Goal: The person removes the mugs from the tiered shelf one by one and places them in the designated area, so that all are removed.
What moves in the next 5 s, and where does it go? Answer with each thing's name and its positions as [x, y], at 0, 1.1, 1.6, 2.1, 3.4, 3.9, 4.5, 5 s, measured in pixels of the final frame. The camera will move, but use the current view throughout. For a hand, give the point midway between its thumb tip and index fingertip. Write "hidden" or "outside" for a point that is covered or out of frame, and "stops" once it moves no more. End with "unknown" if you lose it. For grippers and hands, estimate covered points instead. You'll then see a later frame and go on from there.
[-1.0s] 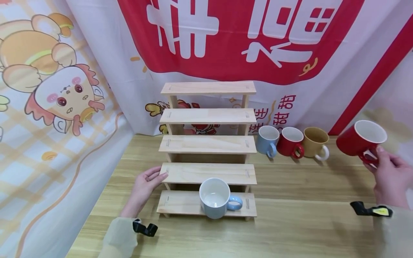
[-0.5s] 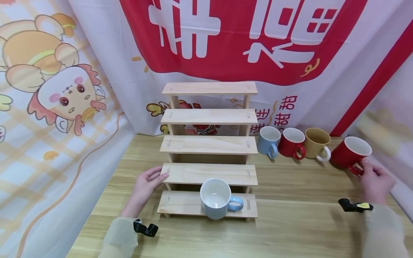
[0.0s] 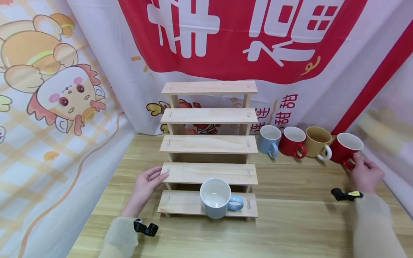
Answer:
right hand: [348, 154] [345, 147] [350, 134] [313, 129] [230, 198] [229, 200] [230, 201] [236, 195]

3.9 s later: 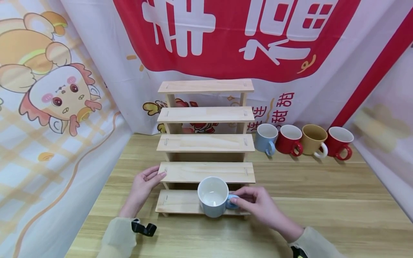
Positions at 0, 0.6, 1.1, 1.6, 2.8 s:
light blue mug with white inside: [214, 197] [213, 198] [217, 193] [243, 162] [279, 164]
right hand: [227, 199] [228, 200] [234, 194] [263, 166] [288, 171]

